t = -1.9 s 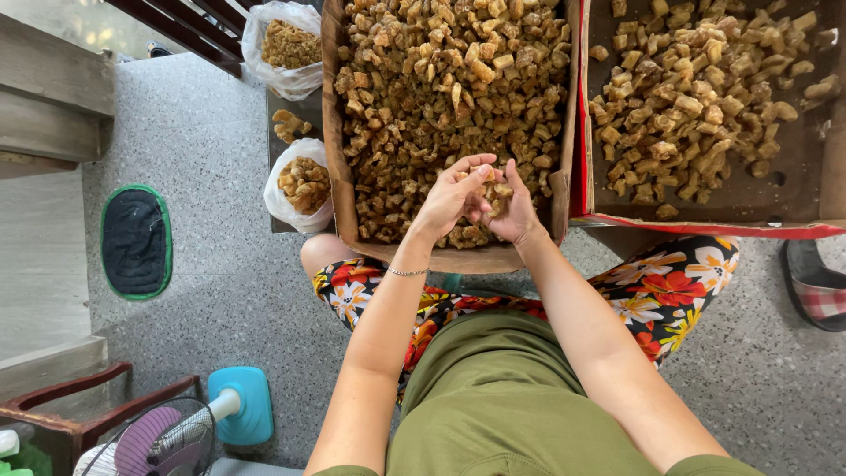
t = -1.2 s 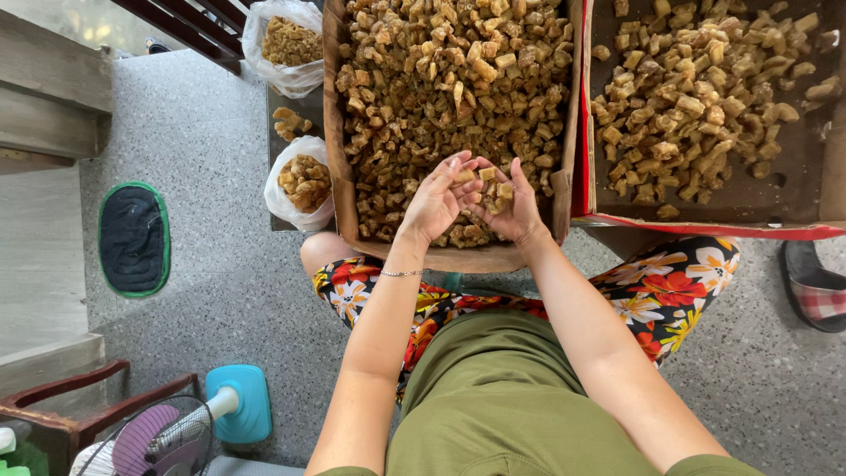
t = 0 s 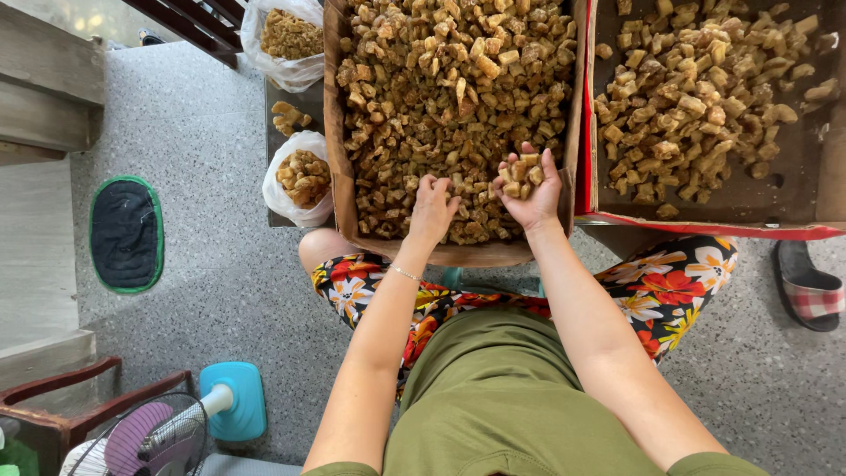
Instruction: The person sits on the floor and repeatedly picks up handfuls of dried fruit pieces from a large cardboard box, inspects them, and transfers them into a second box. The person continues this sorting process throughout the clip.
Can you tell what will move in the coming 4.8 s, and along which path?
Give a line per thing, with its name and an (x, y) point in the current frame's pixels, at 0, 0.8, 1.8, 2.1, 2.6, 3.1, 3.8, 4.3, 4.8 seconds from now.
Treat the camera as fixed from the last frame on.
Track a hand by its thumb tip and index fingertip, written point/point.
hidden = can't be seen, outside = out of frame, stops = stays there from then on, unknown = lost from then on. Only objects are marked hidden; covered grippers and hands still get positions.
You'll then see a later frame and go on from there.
handful of dried fruit pieces: (521, 176) (495, 186) (500, 185) (503, 183) (502, 183) (553, 161) hidden hidden hidden
left hand: (458, 199)/(449, 181) (463, 175)/(472, 156) (454, 163)/(468, 159) (496, 199)/(495, 161) (494, 196)/(497, 152) (460, 207)/(439, 176) (556, 184)/(559, 136) (467, 197)/(463, 169) (475, 201)/(465, 181)
right hand: (548, 149)/(527, 147) (529, 154)/(490, 153) (523, 158)/(497, 152) (521, 157)/(490, 149) (524, 156)/(497, 154) (579, 130)/(556, 137) (714, 93)/(731, 80) (582, 132)/(582, 126) (522, 162)/(516, 165)

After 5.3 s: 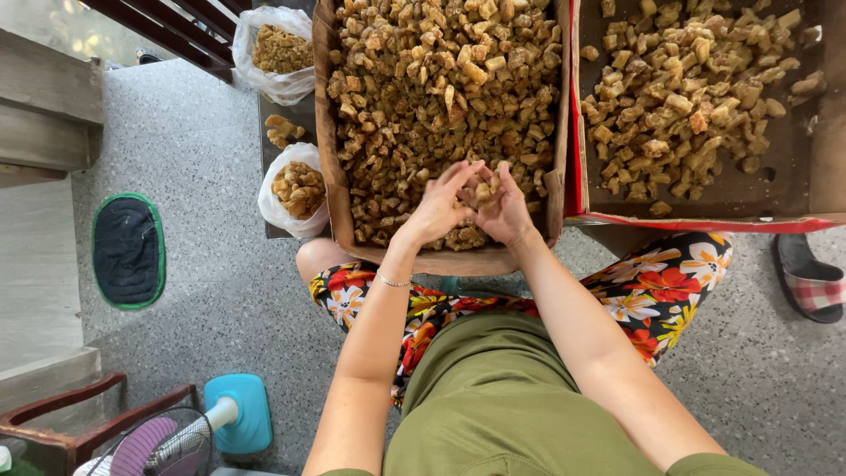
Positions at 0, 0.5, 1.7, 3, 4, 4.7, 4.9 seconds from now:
handful of dried fruit pieces: (486, 193) (502, 187) (507, 188) (477, 195) (489, 189) (479, 189) (473, 192)
left hand: (470, 209)/(487, 159) (448, 171)/(450, 167) (463, 194)/(464, 169) (477, 185)/(464, 170) (470, 174)/(482, 161) (462, 172)/(459, 164) (461, 178)/(454, 165)
right hand: (507, 163)/(477, 166) (526, 157)/(501, 172) (521, 160)/(510, 159) (487, 174)/(477, 175) (504, 162)/(484, 166) (491, 169)/(471, 172) (482, 178)/(468, 174)

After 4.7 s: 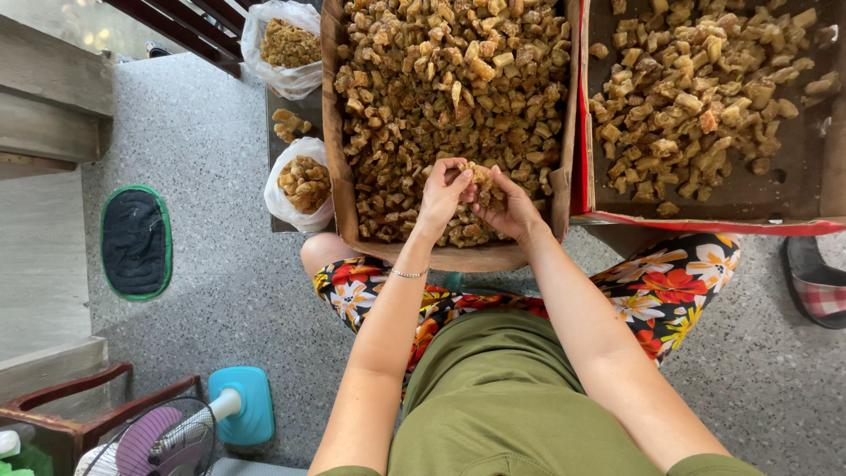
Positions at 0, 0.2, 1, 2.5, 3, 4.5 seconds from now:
handful of dried fruit pieces: (485, 186) (479, 189) (487, 190) (487, 190) (505, 191) (520, 167)
left hand: (468, 169)/(466, 161) (467, 175)/(461, 161) (474, 178)/(479, 168) (468, 171)/(471, 163) (498, 181)/(498, 172) (468, 159)/(468, 133)
right hand: (498, 166)/(477, 169) (488, 175)/(475, 171) (495, 173)/(485, 173) (500, 164)/(479, 172) (511, 160)/(502, 168) (540, 143)/(526, 140)

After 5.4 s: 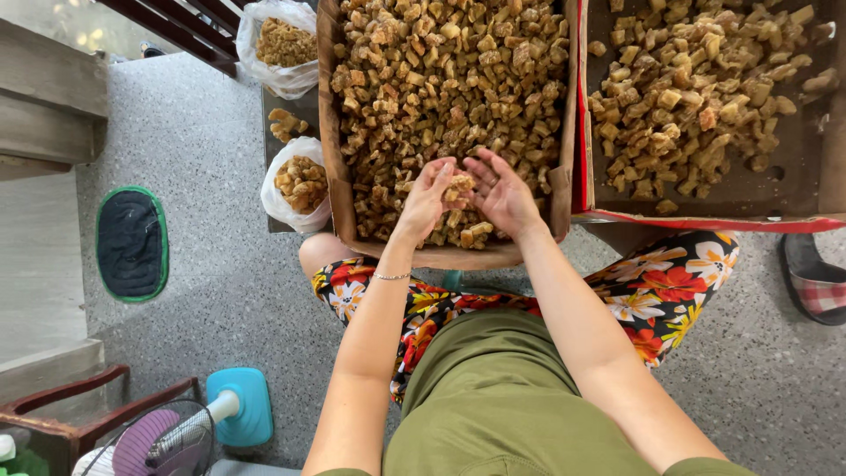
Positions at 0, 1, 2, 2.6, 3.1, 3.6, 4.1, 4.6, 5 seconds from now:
handful of dried fruit pieces: (457, 189) (466, 183) (477, 198) (467, 182) (469, 189) (485, 186) (499, 177) (512, 175) (484, 188)
left hand: (445, 167)/(455, 161) (457, 170)/(462, 175) (477, 172)/(490, 161) (455, 159)/(465, 162) (462, 173)/(460, 170) (477, 178)/(481, 171) (434, 163)/(435, 148) (431, 182)/(436, 173) (464, 167)/(476, 160)
right hand: (498, 157)/(480, 150) (474, 190)/(466, 176) (523, 159)/(485, 162) (479, 175)/(471, 173) (476, 180)/(472, 177) (507, 158)/(479, 161) (525, 154)/(495, 154) (534, 148)/(510, 147) (511, 155)/(473, 156)

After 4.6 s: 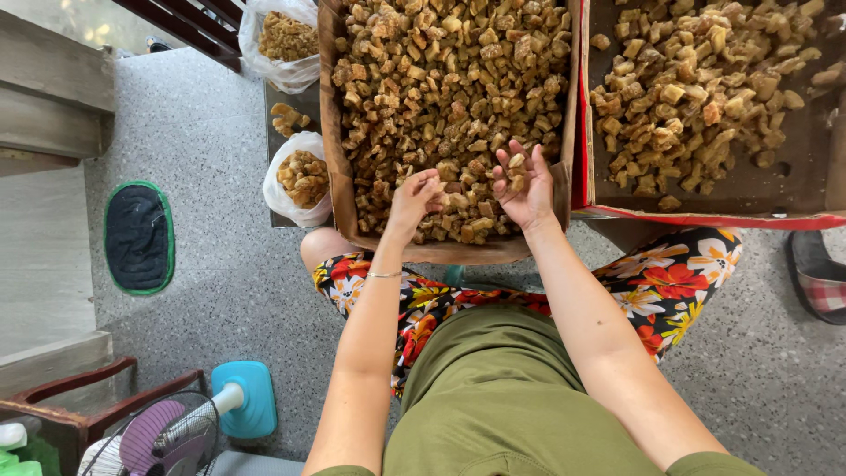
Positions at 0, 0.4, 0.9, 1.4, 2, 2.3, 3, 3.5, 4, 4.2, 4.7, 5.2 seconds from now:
handful of dried fruit pieces: (517, 173) (488, 186) (519, 174) (514, 174) (510, 175) (502, 176) (505, 180) (502, 180) (501, 176) (500, 178) (492, 186) (501, 174)
left hand: (434, 180)/(440, 171) (467, 165)/(480, 158) (456, 171)/(459, 159) (461, 201)/(456, 172) (420, 168)/(432, 163) (436, 171)/(439, 151) (449, 180)/(443, 160) (453, 178)/(437, 162) (440, 166)/(449, 157) (441, 163)/(463, 151) (484, 167)/(485, 152) (466, 157)/(464, 136)
right hand: (539, 145)/(515, 145) (515, 153)/(477, 154) (546, 145)/(521, 143) (533, 149)/(520, 145) (530, 149)/(513, 147) (527, 150)/(502, 143) (528, 148)/(500, 147) (513, 154)/(503, 148) (527, 148)/(506, 149) (522, 149)/(500, 151) (506, 154)/(485, 161) (525, 149)/(497, 146)

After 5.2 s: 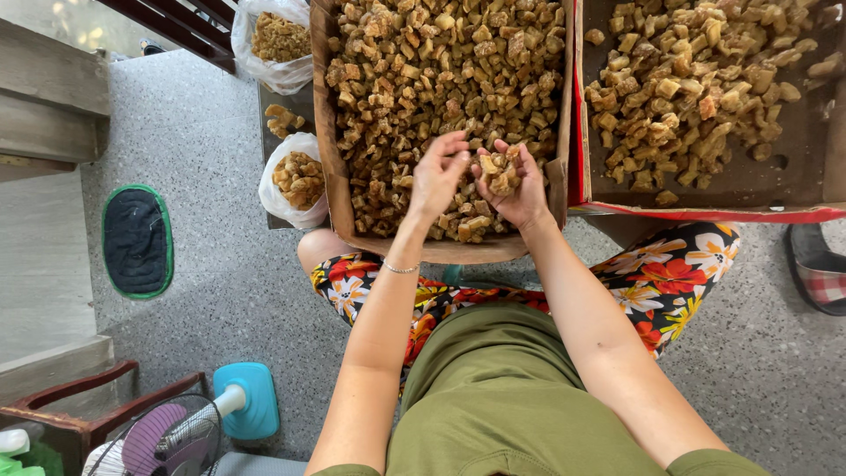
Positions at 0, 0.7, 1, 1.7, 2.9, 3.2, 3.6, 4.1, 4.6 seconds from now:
handful of dried fruit pieces: (500, 172) (749, 62) hidden hidden hidden hidden hidden hidden hidden
clump of dried fruit pieces: hidden hidden hidden hidden (474, 184) (479, 182) (477, 179) (485, 184) (445, 164)
left hand: (465, 156)/(463, 134) (397, 172)/(387, 156) (440, 184)/(410, 144) (410, 183)/(410, 168) (464, 180)/(470, 156) (468, 182)/(470, 158) (483, 186)/(479, 161) (483, 183)/(490, 165) (423, 150)/(447, 149)
right hand: (524, 146)/(496, 144) (804, 13)/(789, 21) (718, 34)/(730, 21) (497, 170)/(485, 167) (488, 173)/(476, 161) (494, 169)/(483, 159) (489, 171)/(487, 172) (524, 152)/(482, 157) (501, 161)/(490, 160)

